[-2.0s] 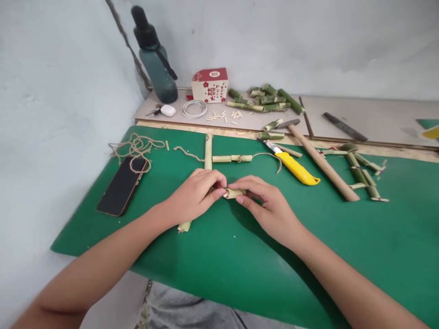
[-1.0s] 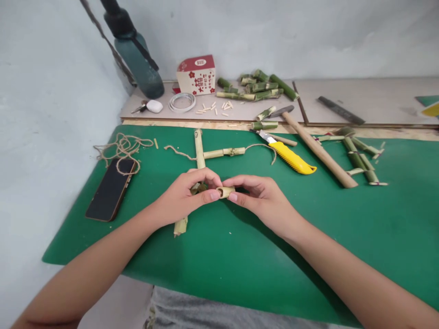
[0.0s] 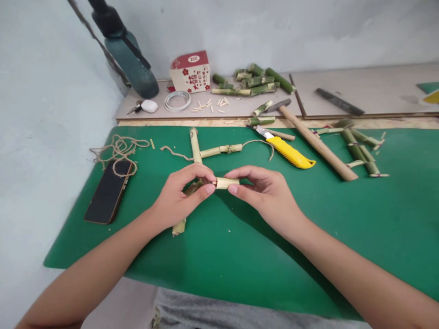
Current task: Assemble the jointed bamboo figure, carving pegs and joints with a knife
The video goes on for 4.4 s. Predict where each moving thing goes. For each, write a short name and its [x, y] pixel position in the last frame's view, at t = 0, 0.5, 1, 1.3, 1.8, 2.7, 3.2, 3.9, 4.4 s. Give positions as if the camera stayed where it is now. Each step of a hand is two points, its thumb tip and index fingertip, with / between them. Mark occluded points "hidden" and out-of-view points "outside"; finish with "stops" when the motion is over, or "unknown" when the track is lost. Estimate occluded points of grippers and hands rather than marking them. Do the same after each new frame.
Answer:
jointed bamboo figure: [198, 158] [197, 155] [200, 158] [201, 160] [202, 161] [200, 160] [195, 152] [191, 153] [188, 151]
short pale bamboo tube: [227, 184] [226, 181] [238, 173] [230, 175] [217, 173] [217, 173] [202, 158] [200, 159] [198, 162]
left hand: [213, 188]/[215, 182] [215, 182]/[212, 182] [219, 202]/[231, 179] [218, 192]/[222, 178] [210, 174]/[206, 172] [212, 174]/[213, 174] [194, 157]/[198, 161] [191, 155]/[196, 162] [190, 154]/[200, 157]
right hand: [226, 187]/[226, 178] [226, 188]/[230, 177] [240, 173]/[245, 165] [234, 180]/[245, 178] [227, 191]/[227, 179] [227, 189]/[220, 179] [239, 175]/[233, 168] [307, 142]/[305, 129] [287, 134]/[281, 133]

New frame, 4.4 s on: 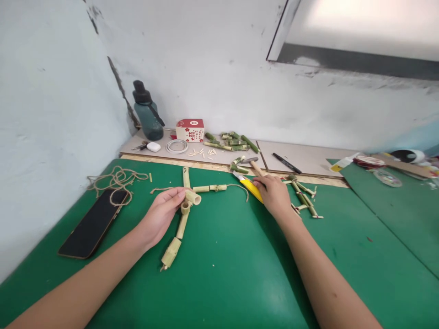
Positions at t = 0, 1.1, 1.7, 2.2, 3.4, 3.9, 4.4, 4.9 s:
short pale bamboo tube: [193, 196] [188, 192] [193, 196] [197, 199] [204, 206] [189, 195] [192, 200] [206, 226]
wooden-handled carving knife: [250, 178] [252, 187] [223, 206] [224, 207] [222, 209] [222, 211] [233, 201] [240, 192]
left hand: [189, 190]/[194, 193] [185, 185]/[187, 194] [188, 189]/[193, 197] [192, 192]/[194, 198] [200, 202]/[195, 204] [188, 188]/[191, 195] [188, 191]/[189, 198] [207, 234]/[210, 235]
right hand: [256, 181]/[252, 180] [271, 192]/[268, 183] [236, 218]/[234, 212] [227, 211]/[224, 206] [228, 210]/[221, 211] [229, 217]/[219, 209] [235, 206]/[227, 195] [237, 198]/[230, 192]

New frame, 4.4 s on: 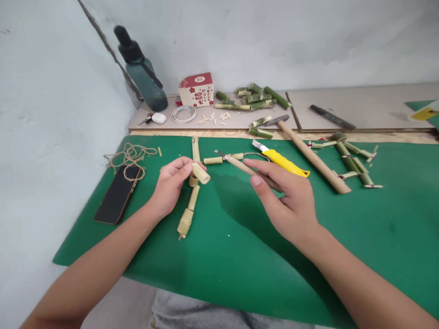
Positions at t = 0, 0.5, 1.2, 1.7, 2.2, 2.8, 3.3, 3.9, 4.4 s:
jointed bamboo figure: [196, 162] [198, 166] [196, 165] [196, 167] [196, 168] [196, 169] [196, 172] [194, 169] [199, 172]
short pale bamboo tube: [200, 173] [219, 199] [219, 199] [221, 200] [220, 197] [221, 201] [225, 196] [225, 183] [218, 178]
wooden-handled carving knife: [248, 170] [260, 159] [243, 190] [234, 189] [225, 181] [239, 173] [242, 175] [248, 175] [242, 175]
left hand: [194, 163]/[196, 171] [220, 207]/[223, 208] [227, 207]/[221, 191] [229, 209]/[224, 188] [227, 201]/[222, 177] [222, 221]/[230, 178] [223, 212]/[235, 190] [212, 188]/[213, 186] [205, 176]/[206, 179]
right hand: [252, 177]/[242, 164] [254, 166]/[245, 160] [229, 197]/[223, 201] [228, 197]/[223, 200] [221, 194]/[223, 198] [223, 181]/[230, 180] [230, 182]/[235, 179] [234, 177]/[240, 174] [238, 173]/[245, 174]

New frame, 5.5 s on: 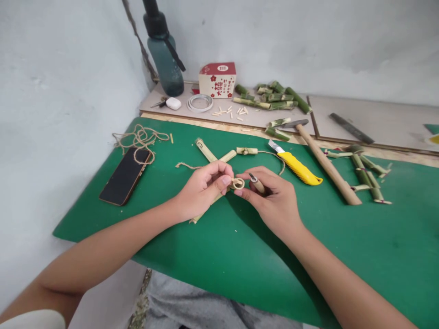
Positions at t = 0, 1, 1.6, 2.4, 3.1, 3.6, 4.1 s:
jointed bamboo figure: [215, 161] [218, 164] [217, 164] [220, 168] [217, 168] [214, 168] [215, 164]
short pale bamboo tube: [237, 184] [247, 182] [249, 200] [249, 201] [231, 199] stops
wooden-handled carving knife: [258, 184] [267, 182] [271, 186] [261, 184] [300, 157] [313, 156] [316, 175]
left hand: [236, 176]/[231, 180] [234, 187]/[235, 173] [230, 197]/[243, 190] [205, 166]/[211, 150] [200, 162]/[210, 156] [202, 157]/[208, 148] [188, 162]/[202, 157]
right hand: [235, 188]/[237, 180] [242, 186]/[245, 177] [273, 201]/[261, 195] [249, 193]/[263, 197] [291, 162]/[292, 162] [314, 159]/[305, 150] [285, 161]/[278, 150]

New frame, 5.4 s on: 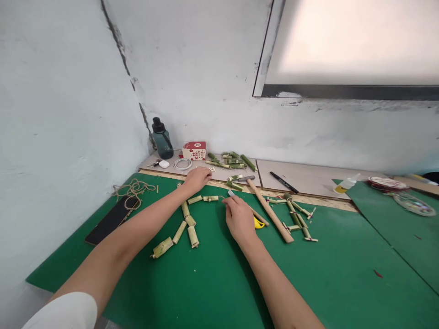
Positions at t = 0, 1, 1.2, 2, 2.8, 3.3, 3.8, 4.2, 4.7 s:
left hand: [210, 175]/[210, 177] [221, 198]/[222, 199] [221, 199]/[222, 201] [222, 204]/[225, 205] stops
right hand: [229, 204]/[222, 203] [224, 207]/[220, 205] [227, 206]/[221, 204] [227, 201]/[228, 200] [227, 202]/[224, 202] [218, 206]/[224, 200] stops

